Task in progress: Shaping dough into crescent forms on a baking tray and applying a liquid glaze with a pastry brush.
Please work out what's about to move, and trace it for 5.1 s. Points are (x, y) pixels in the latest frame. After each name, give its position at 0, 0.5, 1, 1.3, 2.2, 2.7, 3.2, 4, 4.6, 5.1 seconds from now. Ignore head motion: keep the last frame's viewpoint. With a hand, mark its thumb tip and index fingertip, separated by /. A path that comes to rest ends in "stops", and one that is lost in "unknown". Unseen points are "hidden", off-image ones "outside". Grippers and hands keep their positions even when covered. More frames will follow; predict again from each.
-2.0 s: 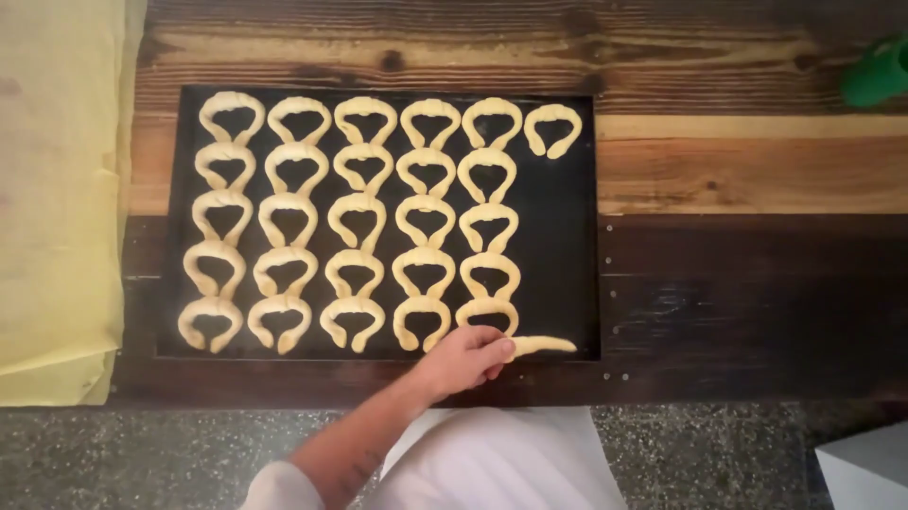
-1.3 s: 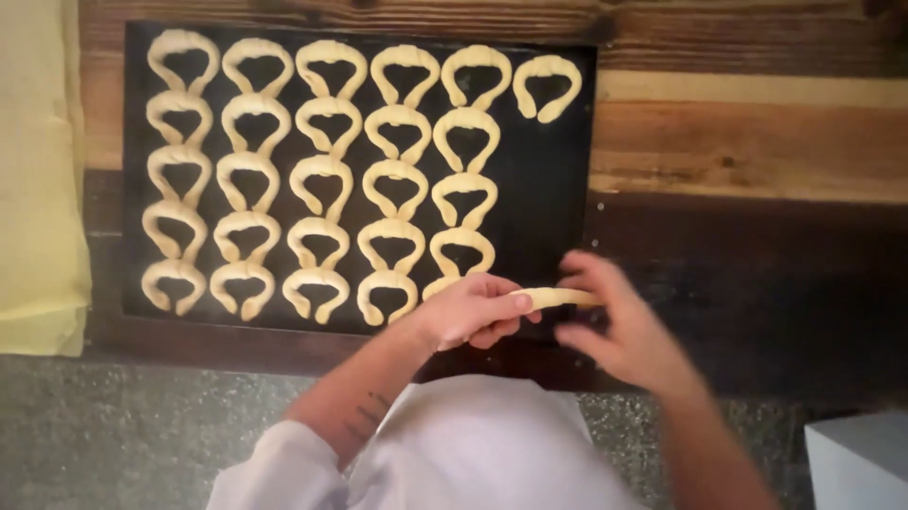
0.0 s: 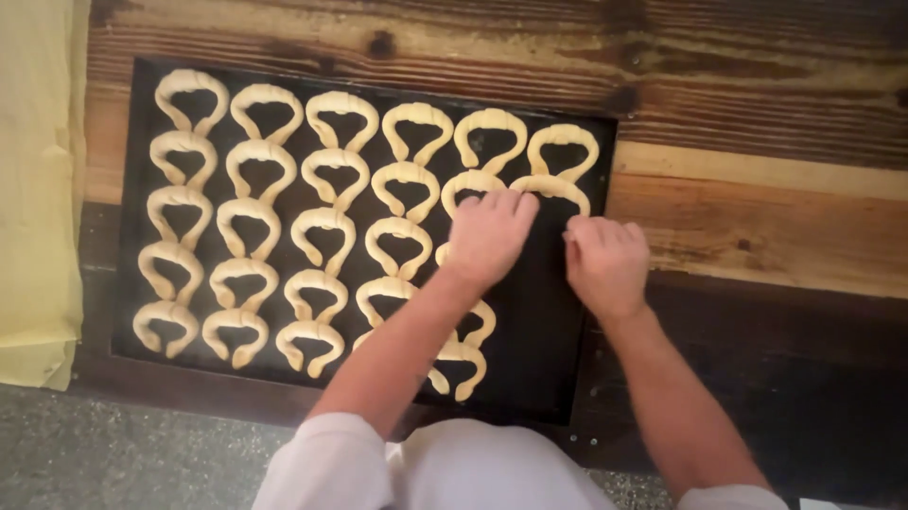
green plastic cup: outside outside outside outside outside (807, 232) (311, 466) (96, 325) outside outside
red-handled pastry brush: hidden hidden hidden outside outside outside (286, 504) outside outside (19, 171)
left hand: (518, 206)/(521, 206) (528, 242)/(533, 226) (540, 183)/(544, 179) (579, 254)/(592, 219) (615, 362)/(630, 334) (623, 333)/(627, 279) (352, 426)/(340, 412) (186, 331)/(168, 327) (91, 261)/(82, 259) (111, 229)/(97, 226)
right hand: (568, 232)/(573, 230) (552, 261)/(551, 235) (558, 345)/(566, 339) (660, 393)/(671, 386) outside (736, 257)/(796, 194) (377, 459)/(367, 362) (147, 310)/(147, 309) (92, 202)/(84, 213) (191, 157)/(185, 165)

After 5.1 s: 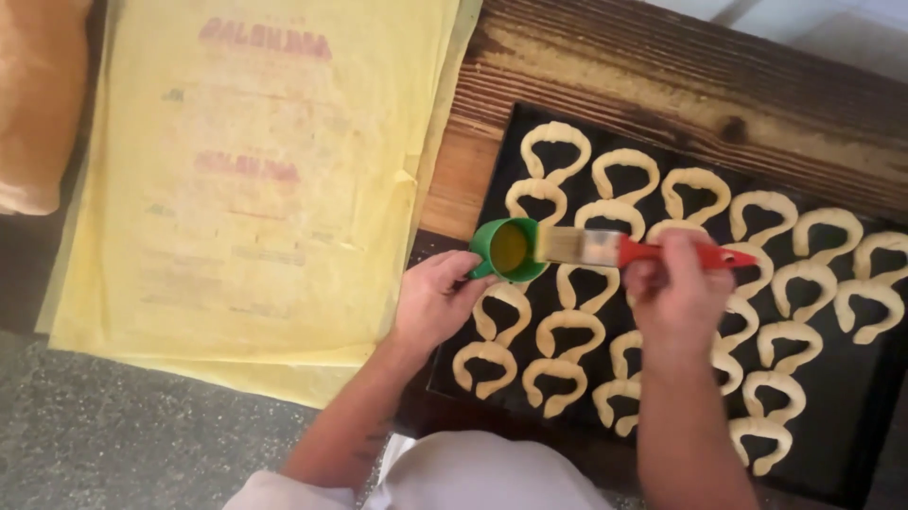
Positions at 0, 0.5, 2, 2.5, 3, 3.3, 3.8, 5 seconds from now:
green plastic cup: (509, 249) (470, 246) (441, 299) (422, 332) (412, 353) (424, 358) (524, 361) (825, 136)
red-handled pastry brush: (641, 252) (654, 147) (599, 295) (553, 332) (561, 380) (546, 412) (701, 389) (866, 115)
left hand: (498, 277)/(484, 272) (460, 281)/(447, 274) (428, 322)/(416, 315) (416, 345)/(402, 339) (404, 364)/(392, 358) (413, 370)/(401, 363) (501, 376)/(488, 370) (783, 157)/(773, 157)
right hand: (663, 234)/(658, 242) (662, 131)/(653, 139) (593, 277)/(585, 284) (560, 314)/(557, 318) (558, 362)/(553, 366) (557, 389)/(551, 395) (715, 371)/(704, 375) outside

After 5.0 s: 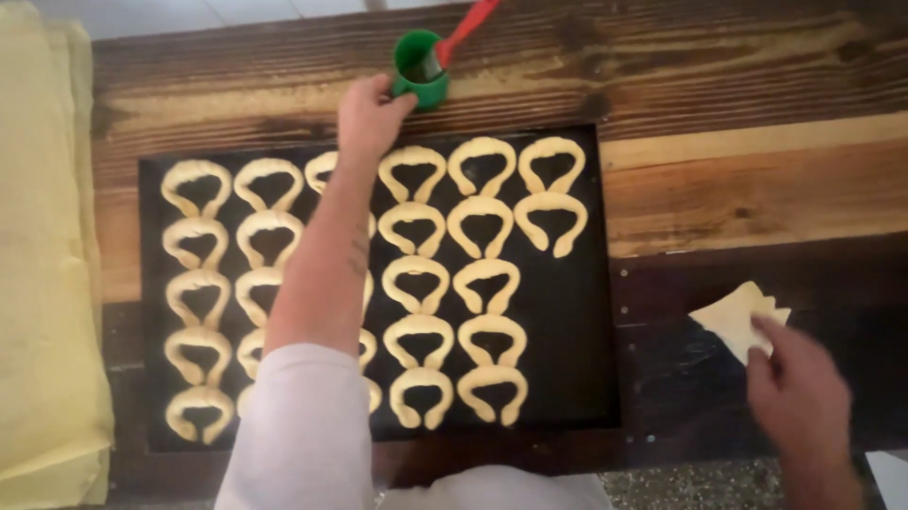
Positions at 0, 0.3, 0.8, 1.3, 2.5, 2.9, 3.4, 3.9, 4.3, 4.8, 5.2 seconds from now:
green plastic cup: (420, 68) (413, 86) stops
red-handled pastry brush: (457, 34) (431, 50) (431, 50) (431, 50) (431, 50) (431, 50) (431, 50) hidden hidden hidden hidden
piece of dough: (736, 317) (726, 330) (721, 323) (748, 337) (885, 288) outside (860, 196) (855, 228) (861, 240) (839, 260) (844, 310)
left hand: (412, 100)/(406, 103) (420, 132)/(404, 106) (698, 340)/(685, 297) (769, 367)/(754, 357) (883, 302)/(876, 281) outside (874, 231)/(863, 248) (856, 265)/(853, 284) (836, 310)/(838, 325) (813, 341)/(813, 360) (848, 382)/(809, 400)
right hand: (754, 356)/(750, 318) (760, 313)/(739, 293) (731, 341)/(745, 322) (761, 319)/(751, 319) (890, 265)/(882, 270) outside (865, 158)/(878, 146) (814, 180)/(861, 127) (804, 234)/(834, 186) (811, 215)/(846, 172) (775, 297)/(818, 252)

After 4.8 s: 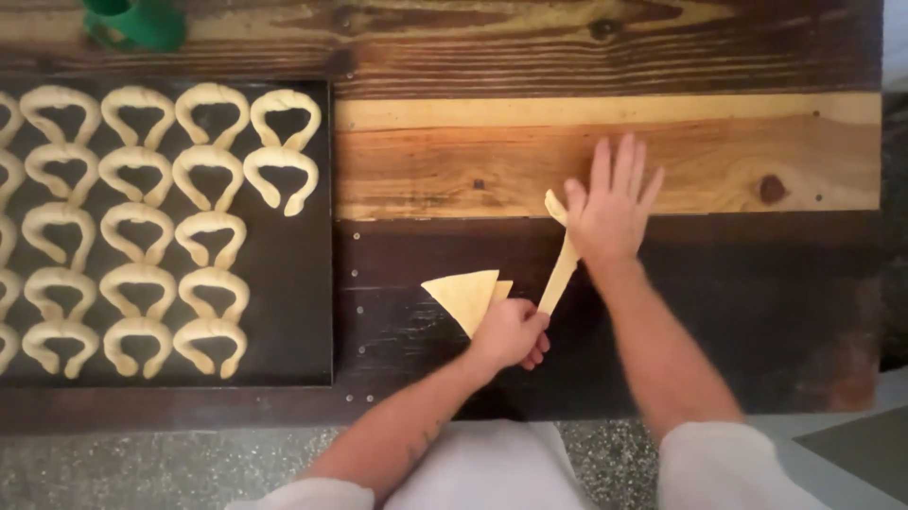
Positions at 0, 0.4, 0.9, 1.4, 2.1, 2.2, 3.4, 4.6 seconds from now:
piece of dough: (572, 238) (562, 286) (533, 306) (447, 173) (438, 171) stops
piece of dough: (463, 296) (463, 296) (463, 296) (463, 296) (481, 287) (489, 293) (505, 259) (603, 200)
left hand: (546, 315)/(547, 333) (548, 354)/(526, 370) (512, 322)/(521, 289) (411, 171)/(399, 157) (479, 300)/(473, 296) (488, 310)/(481, 309) (496, 246)/(495, 233) (602, 225)/(603, 247)
right hand: (555, 192)/(584, 150) (518, 271)/(552, 229) (556, 310)/(556, 292) (494, 176)/(503, 158) (499, 279)/(495, 265) (496, 268)/(491, 267) (534, 267)/(537, 262) (578, 159)/(620, 107)

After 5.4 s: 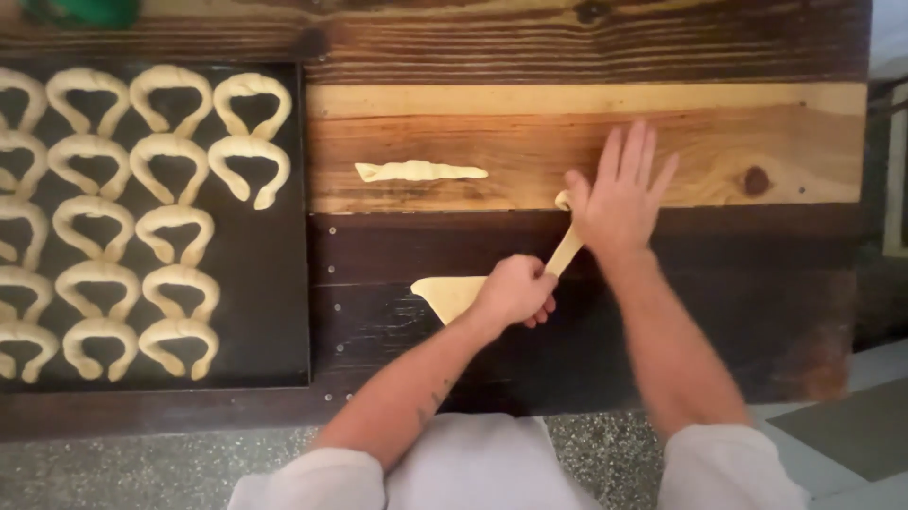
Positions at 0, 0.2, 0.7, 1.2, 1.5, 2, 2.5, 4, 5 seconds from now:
piece of dough: (575, 231) (559, 257) (566, 243) (504, 305) (507, 278) (425, 193) stops
piece of dough: (447, 296) (447, 296) (447, 296) (447, 296) (447, 296) (442, 304) (489, 305) (605, 199) (570, 221)
left hand: (548, 277)/(550, 294) (535, 306)/(538, 323) (527, 307)/(531, 328) (486, 314)/(491, 290) (472, 280)/(471, 260) (436, 292)/(433, 256) (499, 284)/(496, 287) (584, 234)/(587, 221) (551, 256)/(547, 281)
right hand: (558, 184)/(602, 141) (547, 198)/(585, 151) (530, 233)/(562, 191) (503, 341)/(527, 300) (542, 292)/(547, 274) (473, 303)/(477, 274) (487, 318)/(491, 319) (615, 203)/(615, 178) (551, 182)/(590, 128)

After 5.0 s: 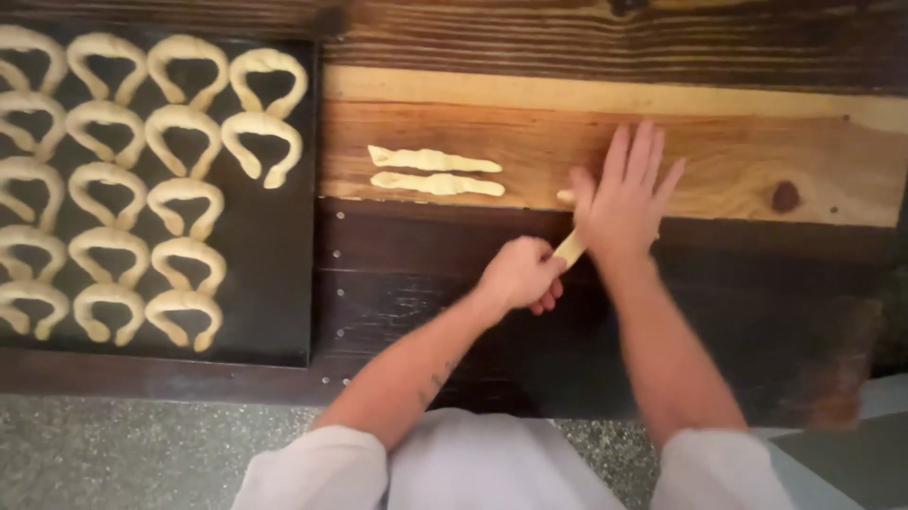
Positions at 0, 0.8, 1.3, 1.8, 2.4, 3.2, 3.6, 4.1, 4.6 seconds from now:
piece of dough: (433, 160) (433, 160) (433, 160) (433, 160) (433, 160) (433, 160) (422, 151) (274, 245) (234, 228)
piece of dough: (585, 231) (525, 273) (528, 278) (484, 339) (281, 290) (430, 258) stops
left hand: (562, 264)/(555, 289) (516, 313)/(514, 339) (516, 311)/(517, 329) (473, 316)/(481, 305) (259, 288)/(269, 266) (406, 188)/(402, 175) (396, 154)/(403, 141) (216, 254)/(226, 235) (163, 219)/(164, 208)
right hand: (569, 188)/(615, 136) (564, 201)/(606, 164) (520, 242)/(548, 204) (506, 360)/(526, 323) (380, 291)/(378, 270) (482, 205)/(489, 184) (445, 151)/(443, 145) (352, 244)/(356, 229) (339, 226)/(344, 220)

